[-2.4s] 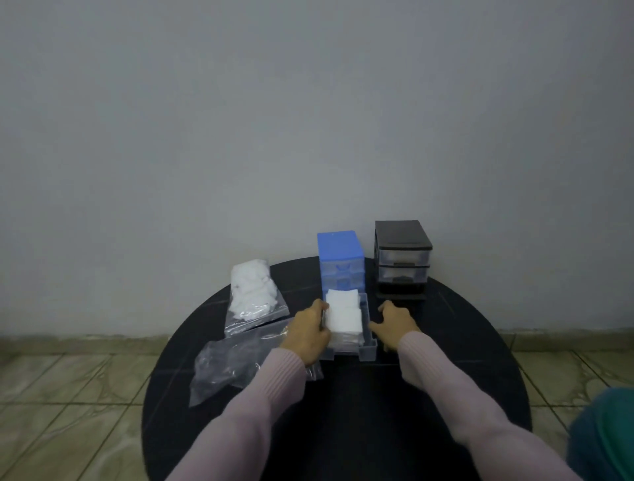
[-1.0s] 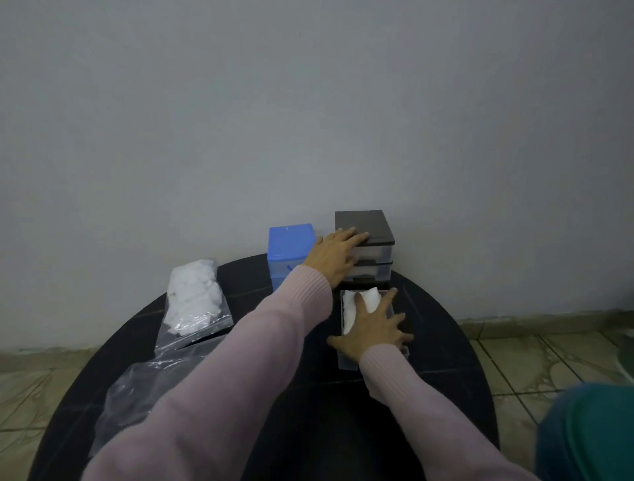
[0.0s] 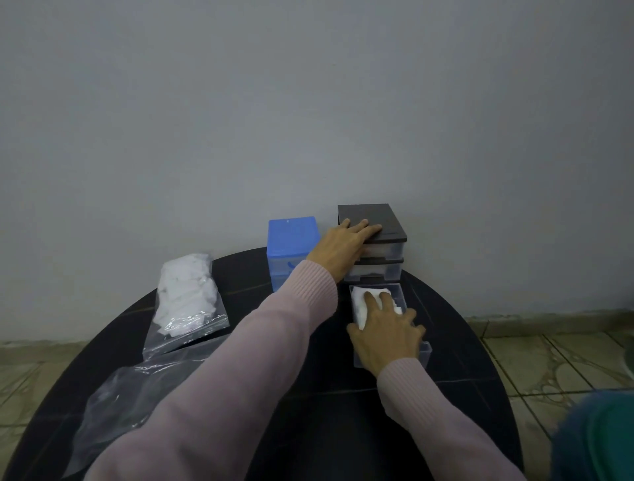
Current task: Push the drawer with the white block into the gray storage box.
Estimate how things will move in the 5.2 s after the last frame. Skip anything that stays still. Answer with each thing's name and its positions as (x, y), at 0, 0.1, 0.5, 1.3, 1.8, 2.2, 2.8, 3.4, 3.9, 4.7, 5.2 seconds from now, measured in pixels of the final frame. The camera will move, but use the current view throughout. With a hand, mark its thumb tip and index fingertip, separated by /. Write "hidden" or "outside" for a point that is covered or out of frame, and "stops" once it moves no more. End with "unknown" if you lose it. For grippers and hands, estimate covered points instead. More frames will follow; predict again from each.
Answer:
left hand: (359, 242)/(377, 216) (357, 242)/(377, 216) (361, 244)/(379, 217) (363, 242)/(378, 217) (364, 243)/(377, 217) (362, 242)/(377, 218) (361, 243)/(379, 218) (362, 241)/(377, 219) (351, 247)/(366, 216) (388, 340)/(370, 295) (378, 342)/(375, 301)
right hand: (347, 320)/(367, 291) (348, 319)/(366, 291) (347, 316)/(367, 289) (355, 316)/(365, 286) (361, 322)/(364, 287) (362, 317)/(365, 285) (347, 310)/(366, 286) (351, 306)/(368, 286) (399, 301)/(388, 289) (393, 339)/(378, 296) (387, 342)/(367, 310)

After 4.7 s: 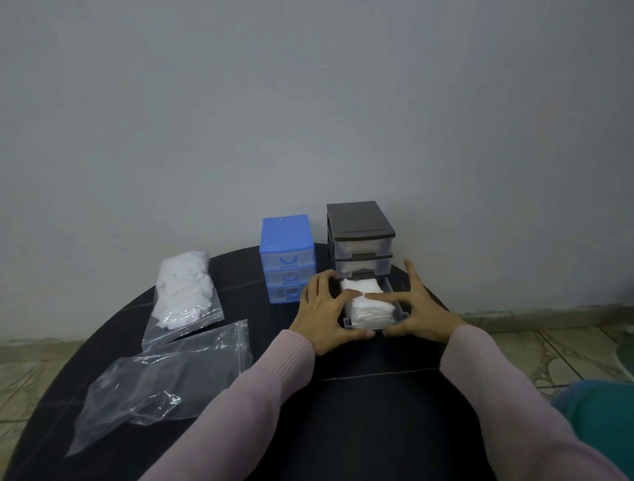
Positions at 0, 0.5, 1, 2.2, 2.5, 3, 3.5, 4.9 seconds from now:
clear drawer filled with white pads: (371, 305) (368, 305) (366, 299) (364, 295) (364, 296) (362, 294) (362, 292) (357, 294)
left hand: (375, 331)/(359, 288) (366, 333)/(363, 294) (364, 320)/(358, 284) (353, 302)/(354, 275) (348, 301)/(353, 283) (345, 292)/(343, 282) (345, 287)/(334, 271) (168, 325)/(174, 316)
right hand: (380, 330)/(367, 289) (375, 333)/(356, 303) (371, 319)/(361, 289) (368, 302)/(364, 283) (372, 301)/(370, 286) (375, 296)/(384, 288) (376, 290)/(391, 287) (254, 338)/(280, 351)

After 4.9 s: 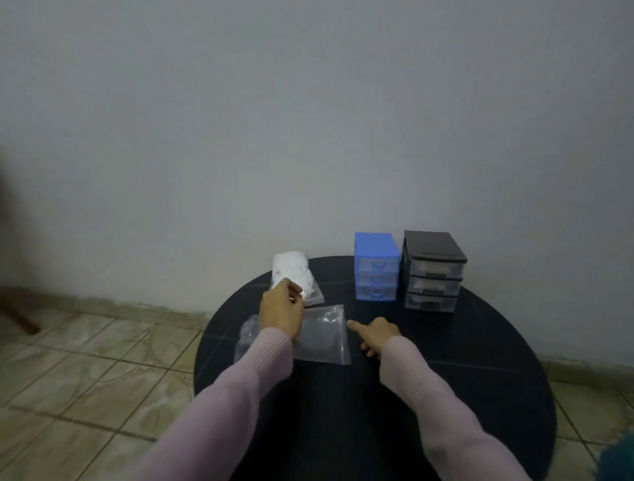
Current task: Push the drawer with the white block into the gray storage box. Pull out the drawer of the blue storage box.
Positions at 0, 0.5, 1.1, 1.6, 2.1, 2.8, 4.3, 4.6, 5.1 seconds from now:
empty clear zip bag: (305, 335) (291, 333) (310, 312) (328, 311) (356, 316) (367, 316) (340, 312) (331, 300) (314, 298)
zip bag of white cotton: (294, 276) (294, 276) (294, 276) (294, 276) (294, 276) (294, 276) (288, 280) (276, 279) (259, 251)
left hand: (294, 294)/(297, 290) (240, 323)/(234, 326) (273, 298)/(267, 280) (287, 320)/(292, 296) (311, 318)/(303, 284) (312, 290)/(304, 287) (286, 280)/(259, 282) (275, 281)/(258, 272) (257, 256)/(241, 242)
right hand: (349, 317)/(362, 334) (336, 335)/(336, 337) (373, 315)/(363, 290) (390, 312)/(382, 285) (415, 317)/(406, 291) (419, 318)/(412, 290) (370, 311)/(357, 294) (356, 309)/(348, 294) (316, 308)/(320, 304)

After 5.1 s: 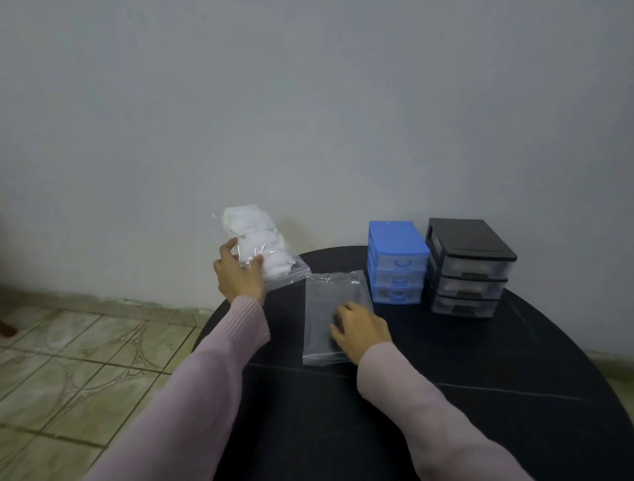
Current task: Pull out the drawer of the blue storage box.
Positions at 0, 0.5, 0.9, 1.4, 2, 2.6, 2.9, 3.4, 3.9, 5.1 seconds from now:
empty clear zip bag: (335, 315) (322, 299) (289, 287) stops
zip bag of white cotton: (260, 247) (278, 253) (315, 266) (333, 284) (329, 294) (330, 293) (324, 290) (324, 290) (330, 289) (326, 298)
left hand: (258, 255)/(237, 238) (273, 261)/(253, 246) (303, 274)/(283, 257) (321, 285)/(320, 295) (356, 295)/(347, 301) (357, 297)/(353, 317) (355, 293)/(351, 313) (353, 299)/(345, 314) (305, 277)/(303, 293) (352, 325)/(352, 269)
right hand: (331, 317)/(336, 310) (326, 300)/(326, 280) (354, 280)/(347, 283) (343, 294)/(343, 292) (355, 302)/(354, 307) (359, 296)/(355, 305) (354, 289)/(356, 314) (356, 293)/(363, 313) (379, 292)/(383, 317) (361, 304)/(379, 310)

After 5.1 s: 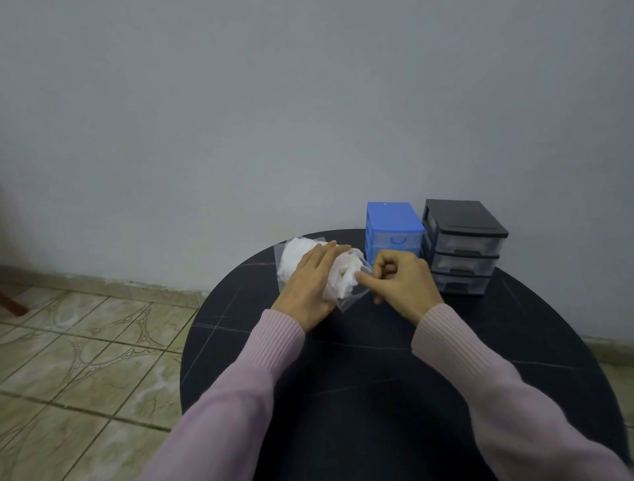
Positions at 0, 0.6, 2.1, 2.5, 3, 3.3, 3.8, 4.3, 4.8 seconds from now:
zip bag of white cotton: (322, 270) (320, 280) (333, 293) stops
clear drawer with blue handle: (396, 239) (396, 239) (402, 242) (403, 257) (475, 319) (492, 310) stops
clear drawer with blue handle: (383, 254) (383, 254) (383, 254) (383, 254) (383, 254) (383, 254) (392, 255) (395, 269) (419, 313)
left hand: (346, 296)/(348, 243) (333, 311)/(358, 258) (359, 238)/(387, 213) (363, 238)/(387, 214) (371, 243)/(387, 216) (371, 242)/(390, 215) (360, 240)/(386, 215) (357, 240)/(387, 213) (366, 238)/(387, 213)
right hand: (354, 274)/(372, 279) (363, 294)/(347, 299) (406, 254)/(414, 256) (398, 273)/(398, 267) (461, 346)/(468, 333) (423, 283)/(416, 270) (390, 265)/(395, 254) (393, 276)/(392, 269) (421, 335)/(422, 328)

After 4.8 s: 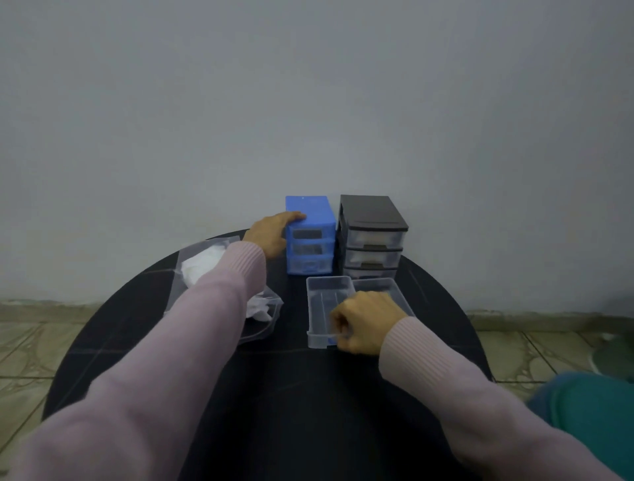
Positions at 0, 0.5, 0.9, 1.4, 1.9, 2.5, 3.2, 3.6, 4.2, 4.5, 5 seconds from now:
clear drawer with blue handle: (386, 300) (386, 300) (386, 300) (386, 300) (386, 300) (386, 300) (386, 300) (394, 320) (376, 317) stops
clear drawer with blue handle: (331, 310) (333, 316) (333, 316) (333, 316) (333, 316) (333, 316) (333, 316) (332, 309) (318, 305) (324, 308) (323, 308)
clear drawer with blue handle: (310, 265) (310, 265) (300, 249) (299, 242) (298, 248) (312, 254) (395, 278) (441, 291) (423, 309) (425, 313) (431, 315)
left hand: (279, 237)/(301, 210) (298, 224)/(300, 205) (289, 201)/(290, 191) (289, 193)/(290, 187) (290, 200)/(290, 192) (287, 213)/(291, 200) (325, 244)/(330, 241) (371, 317)/(353, 308) (358, 307)/(341, 303) (333, 299)/(335, 294) (236, 294)/(247, 286)
right hand: (330, 334)/(333, 326) (315, 272)/(308, 260) (312, 250)/(307, 235) (304, 248)/(303, 237) (301, 252)/(305, 244) (317, 266)/(311, 254) (407, 307)/(403, 292) (455, 321)/(448, 304) (437, 349)/(417, 319) (412, 334)/(400, 314) (286, 334)/(272, 317)

